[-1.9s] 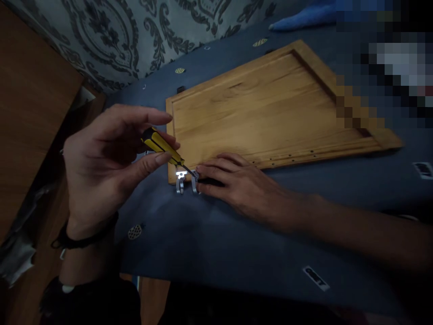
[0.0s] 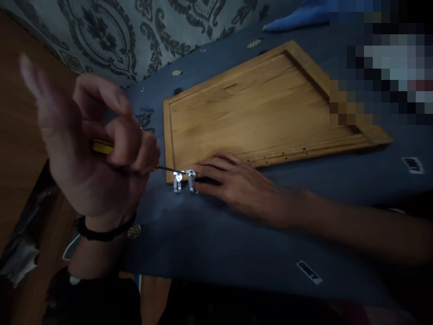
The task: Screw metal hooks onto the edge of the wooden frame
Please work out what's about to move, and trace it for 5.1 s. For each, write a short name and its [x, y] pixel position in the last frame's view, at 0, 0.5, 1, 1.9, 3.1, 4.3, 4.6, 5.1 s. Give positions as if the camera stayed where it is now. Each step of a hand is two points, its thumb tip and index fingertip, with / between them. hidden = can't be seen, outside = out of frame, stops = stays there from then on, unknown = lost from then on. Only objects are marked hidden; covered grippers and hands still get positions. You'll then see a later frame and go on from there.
yellow and black screwdriver: hidden [155, 161] [157, 160] [162, 161] [163, 157] [158, 158] [161, 158] [167, 159]

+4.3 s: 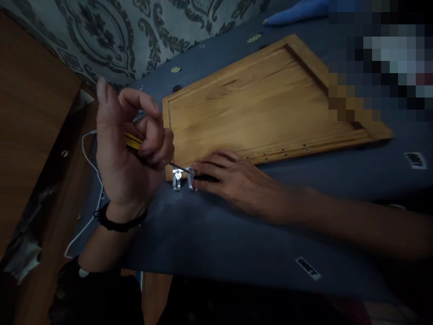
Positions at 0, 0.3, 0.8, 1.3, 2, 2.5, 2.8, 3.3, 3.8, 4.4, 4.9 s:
yellow and black screwdriver: [156, 154] [158, 155] [165, 156] [169, 155] [166, 152] [156, 154] [159, 156] [164, 157] stops
left hand: [87, 40]/[160, 118] [88, 41]/[163, 122] [111, 39]/[177, 113] unknown

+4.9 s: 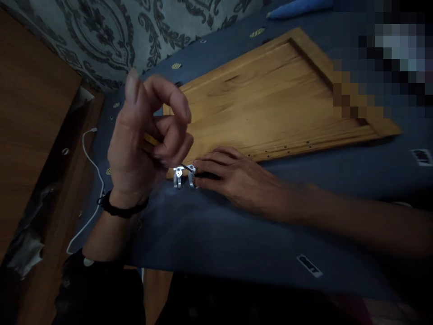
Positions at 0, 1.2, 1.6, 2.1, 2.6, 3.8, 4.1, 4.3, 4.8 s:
yellow and black screwdriver: [165, 153] [165, 149] [166, 150] [162, 151] [156, 149] [150, 145] [146, 144] [123, 137] [139, 141]
right hand: [201, 186]/[190, 182] [202, 183]/[191, 182] [202, 185]/[191, 183] [202, 185]/[190, 183] [202, 183]/[191, 183] [206, 181]/[190, 183] [205, 181]/[190, 182] [204, 182]/[191, 182] [208, 180]/[191, 181]

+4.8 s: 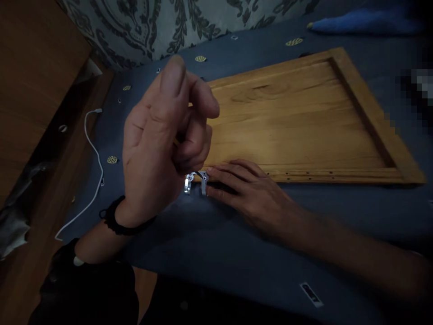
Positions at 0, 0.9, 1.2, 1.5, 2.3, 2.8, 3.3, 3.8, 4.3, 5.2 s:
yellow and black screwdriver: [187, 158] [208, 164] [209, 164] [204, 160] [209, 162] [219, 168] [208, 165] [196, 163] [201, 165] [214, 168]
right hand: [222, 191]/[202, 188] [219, 191]/[203, 190] [219, 191]/[204, 190] [217, 191]/[202, 190] [217, 192]/[203, 191] [215, 195]/[202, 191] [213, 194]/[202, 191] [215, 193]/[203, 189] stops

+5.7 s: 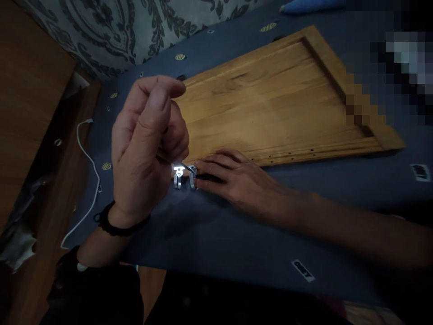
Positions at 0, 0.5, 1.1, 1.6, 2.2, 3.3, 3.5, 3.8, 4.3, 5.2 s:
yellow and black screwdriver: [169, 153] [174, 155] [176, 158] [159, 152] [166, 153] hidden hidden [172, 159] [155, 153] [164, 155]

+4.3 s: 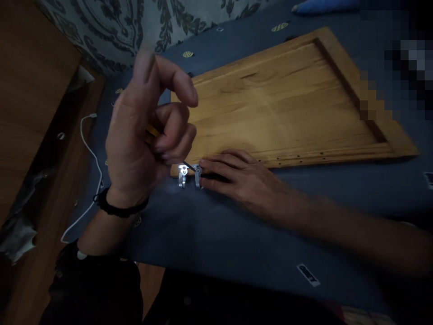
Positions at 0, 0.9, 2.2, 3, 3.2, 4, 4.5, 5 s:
yellow and black screwdriver: [169, 148] [180, 151] [135, 146] [149, 139] [146, 140] [163, 131] [195, 132] [201, 134]
right hand: [212, 182]/[195, 183] [211, 184]/[196, 183] [224, 171]/[201, 174] [219, 170]/[201, 168] [218, 172]/[201, 168] [221, 166]/[205, 154] [222, 157]/[210, 146] [218, 158]/[211, 147]

